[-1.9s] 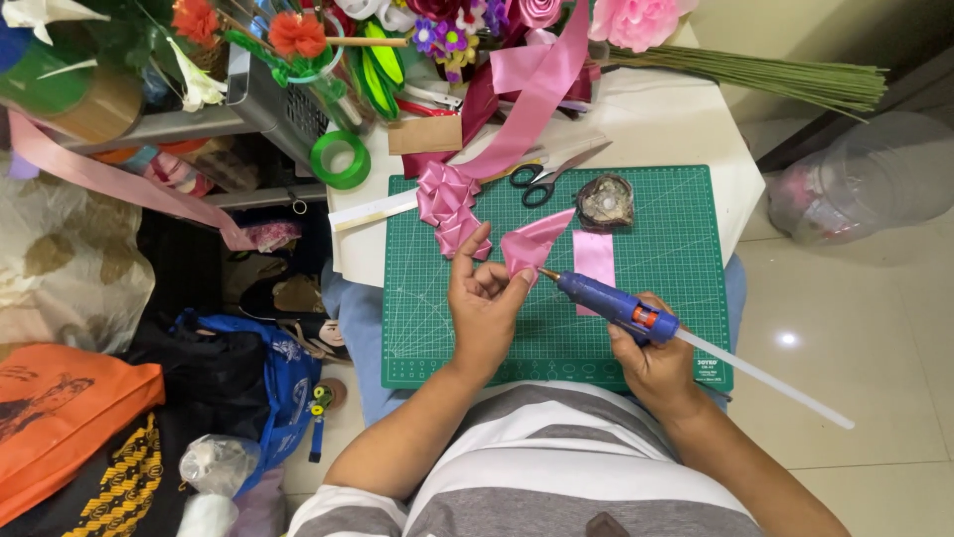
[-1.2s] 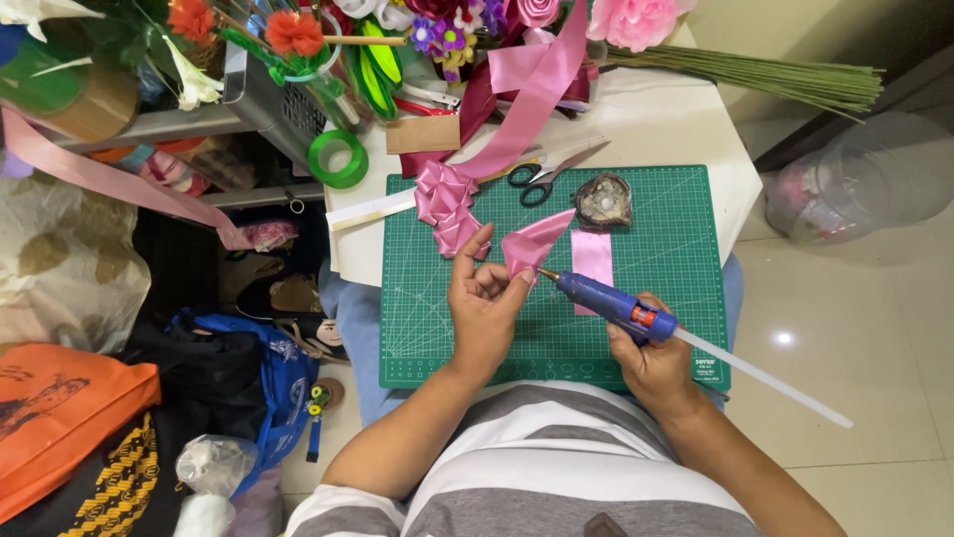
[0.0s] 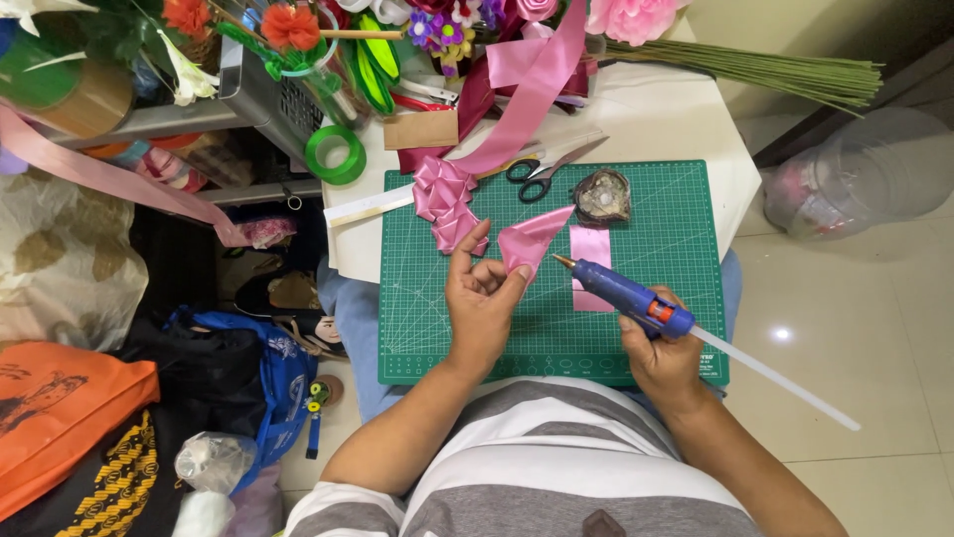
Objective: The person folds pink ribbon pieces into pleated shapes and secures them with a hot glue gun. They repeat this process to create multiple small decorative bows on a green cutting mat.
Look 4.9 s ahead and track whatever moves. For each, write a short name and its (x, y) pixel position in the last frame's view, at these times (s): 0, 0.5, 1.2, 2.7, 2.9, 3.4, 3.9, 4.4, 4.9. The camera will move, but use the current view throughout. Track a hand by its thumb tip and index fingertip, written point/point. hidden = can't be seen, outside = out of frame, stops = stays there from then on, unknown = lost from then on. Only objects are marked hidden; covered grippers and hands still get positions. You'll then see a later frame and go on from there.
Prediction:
blue hot glue gun: (639, 301) (641, 295) (637, 294) (652, 206) stops
folded pink ribbon piece: (529, 242) (539, 245) (536, 244) (552, 254) (551, 254) (539, 254) (543, 251) (547, 252) (554, 257)
left hand: (524, 272)/(486, 227) (531, 276)/(494, 229) (531, 276)/(493, 229) (549, 281)/(532, 254) (547, 281)/(532, 258) (541, 277)/(517, 245) (548, 277)/(514, 236) (548, 282)/(516, 235) (551, 285)/(515, 231)
right hand: (625, 311)/(632, 320) (627, 305)/(634, 318) (624, 305)/(634, 315) (551, 302)/(548, 300) (554, 299)/(549, 298) (557, 291)/(555, 289) (556, 286)/(558, 280) (554, 285)/(560, 279) (552, 293)/(564, 288)

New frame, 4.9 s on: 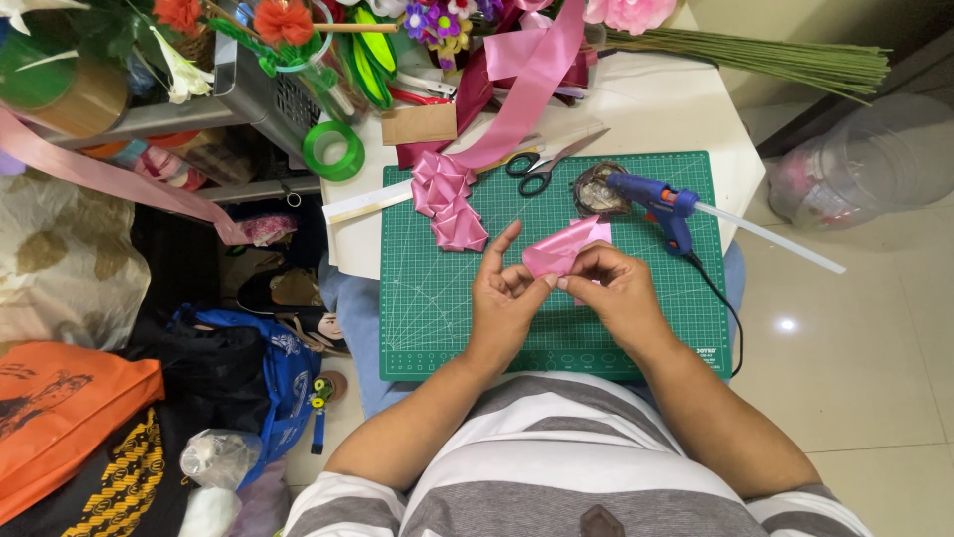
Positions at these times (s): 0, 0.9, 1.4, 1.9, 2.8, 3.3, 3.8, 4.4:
folded pink ribbon piece: (556, 251) (561, 254) (553, 260) (562, 279) (551, 302) (552, 301) (550, 299) (538, 294)
left hand: (553, 279)/(516, 225) (561, 287)/(513, 229) (544, 284)/(507, 231) (561, 299)/(540, 239) (555, 287)/(543, 244) (553, 285)/(536, 240) (550, 281)/(531, 239) (541, 270)/(527, 246)
right hand: (554, 286)/(566, 281) (561, 283)/(567, 285) (591, 264)/(597, 227) (587, 268)/(597, 237) (572, 279)/(573, 262) (572, 281)/(564, 273) (569, 284)/(561, 276) (572, 289)/(550, 280)

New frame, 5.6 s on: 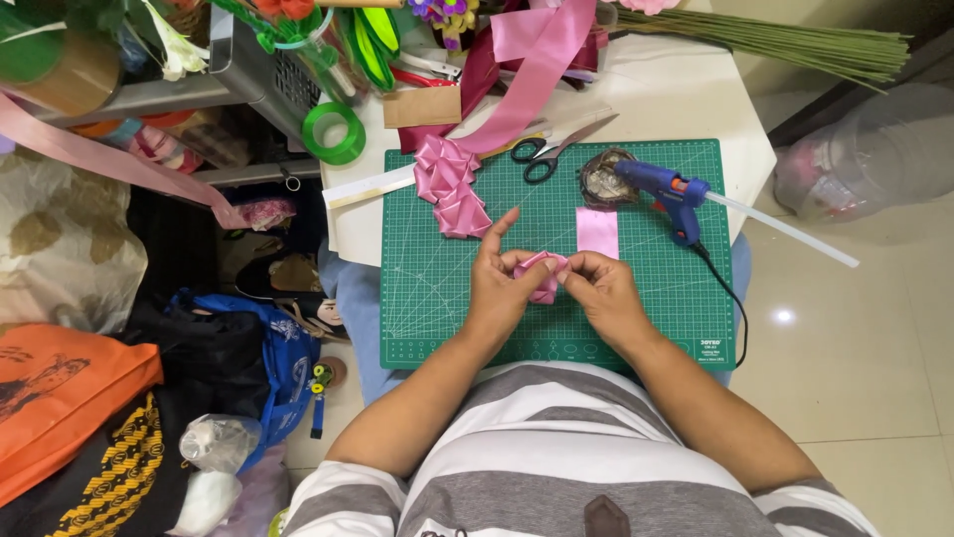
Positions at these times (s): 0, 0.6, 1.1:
folded pink ribbon piece: (541, 276) (525, 282) (488, 250)
left hand: (551, 260)/(516, 212) (535, 288)/(509, 216) (475, 259)/(436, 202)
right hand: (552, 273)/(552, 276) (550, 285)/(552, 250) (510, 250)/(510, 228)

